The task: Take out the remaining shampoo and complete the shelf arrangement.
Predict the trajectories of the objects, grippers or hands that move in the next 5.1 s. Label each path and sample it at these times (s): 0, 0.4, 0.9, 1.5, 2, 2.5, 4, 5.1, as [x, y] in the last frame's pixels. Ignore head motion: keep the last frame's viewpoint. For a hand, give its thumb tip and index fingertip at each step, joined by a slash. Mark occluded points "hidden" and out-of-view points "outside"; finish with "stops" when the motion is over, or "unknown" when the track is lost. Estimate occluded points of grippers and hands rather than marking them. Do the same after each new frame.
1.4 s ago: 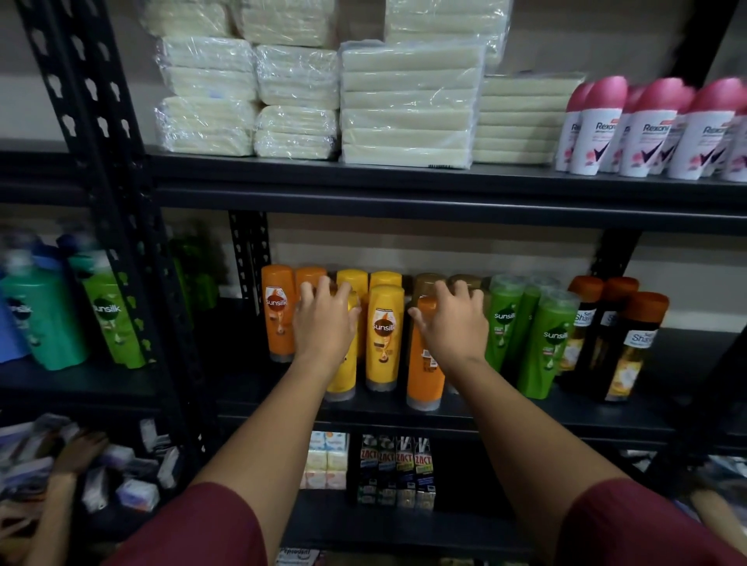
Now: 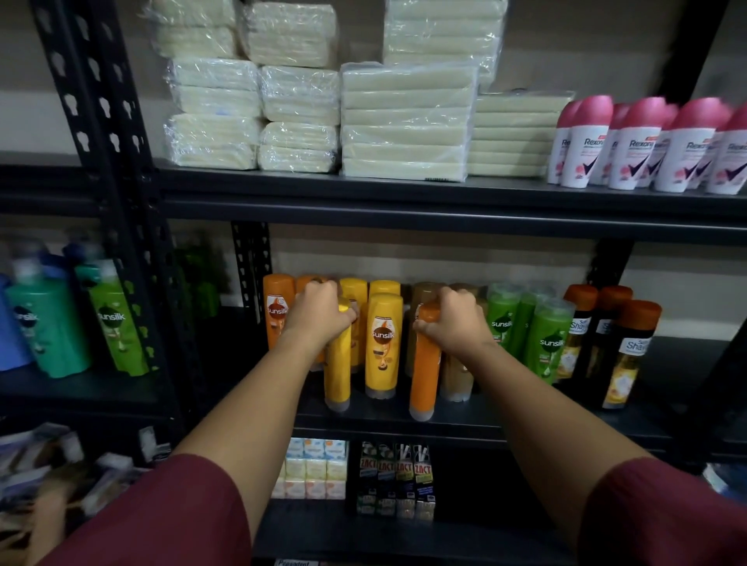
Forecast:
yellow Sunsilk bottle: [338, 356] [341, 356] [344, 355] [343, 352] [344, 350] [344, 350] [349, 342] [350, 342]
left hand: [357, 304]/[335, 290] [365, 307]/[339, 293] [360, 313]/[349, 292] [355, 317]/[348, 291] [351, 317]/[338, 292] [355, 330]/[350, 284] [357, 357]/[334, 293] [359, 370]/[325, 305]
right hand: [414, 322]/[435, 301] [412, 324]/[434, 303] [424, 328]/[430, 304] [431, 332]/[425, 296] [436, 331]/[420, 293] [427, 332]/[425, 294] [409, 346]/[421, 311] [412, 345]/[422, 308]

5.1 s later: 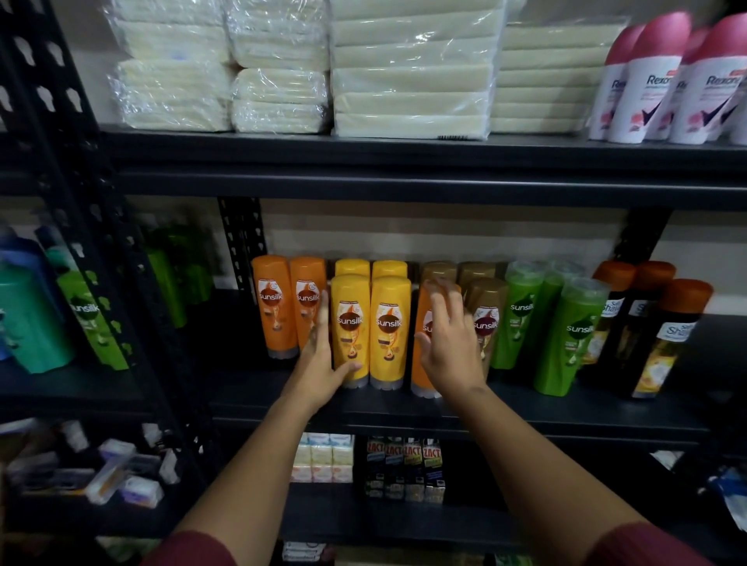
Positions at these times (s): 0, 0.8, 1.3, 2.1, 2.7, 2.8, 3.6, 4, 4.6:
orange Sunsilk bottle: [428, 343] [380, 356] [293, 349] [297, 347] [263, 330] stops
left hand: [362, 361]/[322, 291] [291, 408]/[287, 386] [271, 405]/[269, 385] [312, 381]/[291, 341] [276, 362]/[260, 334] [276, 362]/[260, 335] [283, 361]/[254, 337] [283, 361]/[253, 336] [283, 360]/[245, 324]
right hand: [421, 334]/[432, 293] [371, 372]/[409, 307] [287, 362]/[317, 303] [336, 419]/[342, 403] stops

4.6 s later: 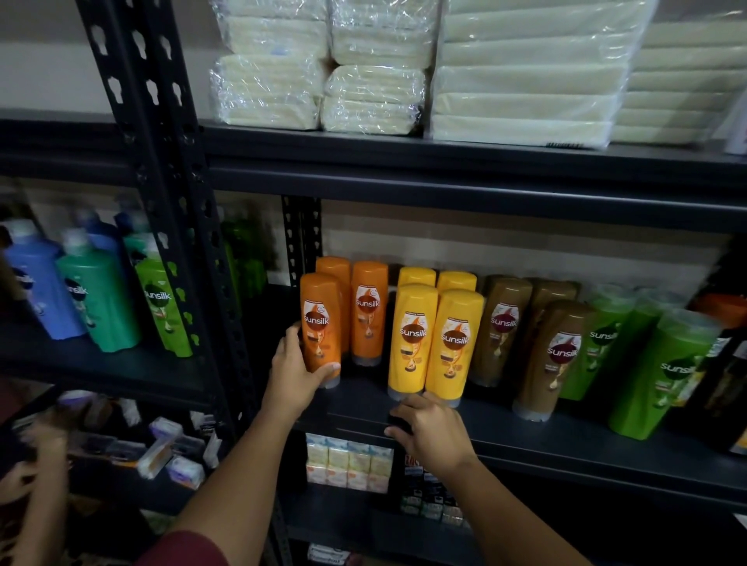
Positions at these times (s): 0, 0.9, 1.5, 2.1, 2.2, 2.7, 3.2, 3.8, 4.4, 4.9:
orange Sunsilk bottle: [321, 330] [322, 329] [322, 329] [322, 329] [322, 329] [322, 330] [322, 328] [311, 310] hidden hidden
left hand: [339, 366]/[303, 325] [432, 327]/[391, 277] [429, 335]/[407, 279] [400, 359]/[387, 310] [366, 354]/[354, 318] [341, 347]/[296, 290] [347, 348]/[296, 297] outside/[405, 518] outside outside
right hand: [389, 437]/[396, 419] [438, 333]/[489, 297] [441, 349]/[471, 285] [435, 400]/[473, 353] [435, 419]/[460, 393] [433, 428]/[451, 421] [435, 428]/[451, 421] outside/[484, 543] outside outside

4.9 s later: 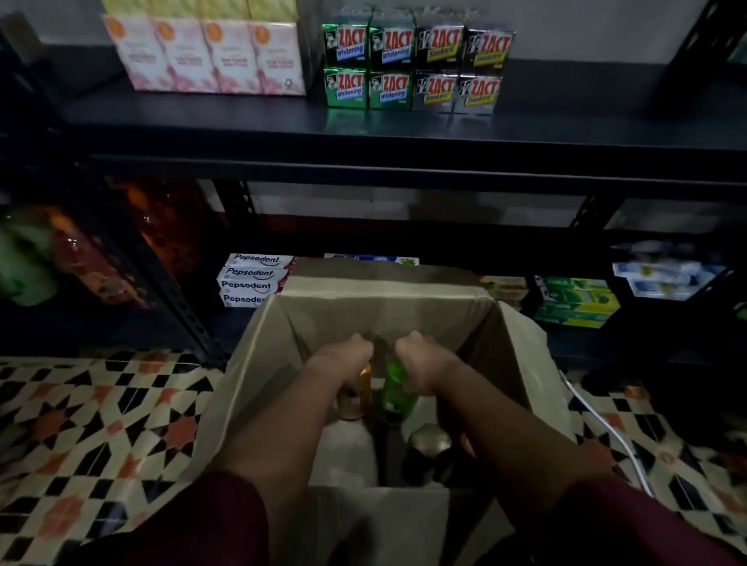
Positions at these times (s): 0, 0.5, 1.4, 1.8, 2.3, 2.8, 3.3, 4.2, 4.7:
orange Sunsilk bottle: [355, 391] [372, 393] [379, 332] [365, 336] [363, 336] [367, 335] [370, 331] hidden hidden
green Sunsilk bottle: [397, 391] [402, 394] [422, 348] [429, 348] [437, 341] [433, 343] [432, 341] hidden hidden
left hand: [354, 370]/[359, 357] [376, 380]/[386, 350] [391, 288]/[371, 238] [404, 296]/[353, 222] [388, 304]/[378, 241] [394, 320]/[390, 249] [398, 321]/[392, 266] unknown
right hand: [398, 385]/[400, 363] [396, 389]/[392, 352] [421, 285]/[442, 245] [406, 288]/[438, 253] [405, 299]/[420, 244] [407, 320]/[408, 262] [407, 319]/[417, 260] unknown

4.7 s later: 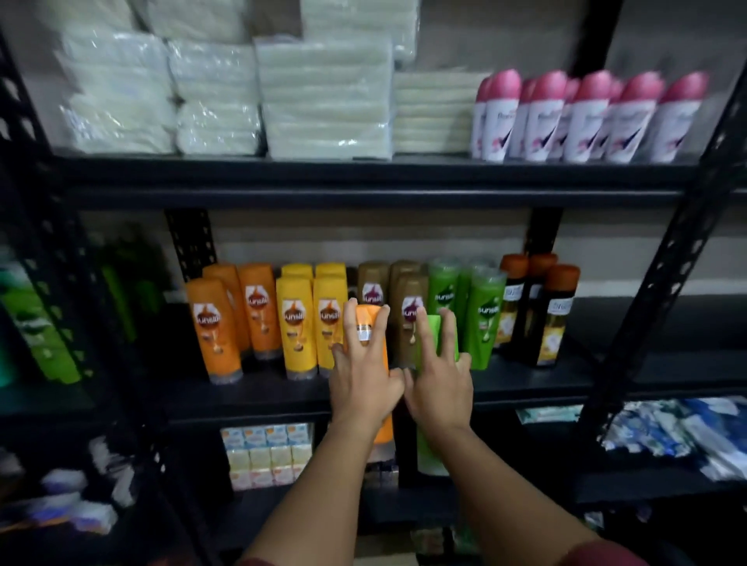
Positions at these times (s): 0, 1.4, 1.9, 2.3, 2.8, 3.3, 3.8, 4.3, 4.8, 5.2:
orange Sunsilk bottle: [373, 383] [379, 334] stops
green Sunsilk bottle: [433, 393] [455, 331] stops
left hand: [401, 368]/[385, 304] [403, 329]/[379, 283] [403, 300]/[380, 276] [395, 300]/[381, 278] [400, 296]/[381, 271] [395, 292]/[368, 257] [395, 298]/[375, 276] [384, 298]/[386, 276] [391, 315]/[382, 274] [389, 319]/[386, 277]
right hand: [404, 368]/[426, 309] [431, 321]/[452, 280] [432, 302]/[462, 276] [440, 301]/[458, 282] [440, 299]/[456, 279] [443, 301]/[458, 279] [441, 304]/[451, 278] [447, 307]/[451, 275] [454, 345]/[433, 292] [453, 344]/[423, 335]

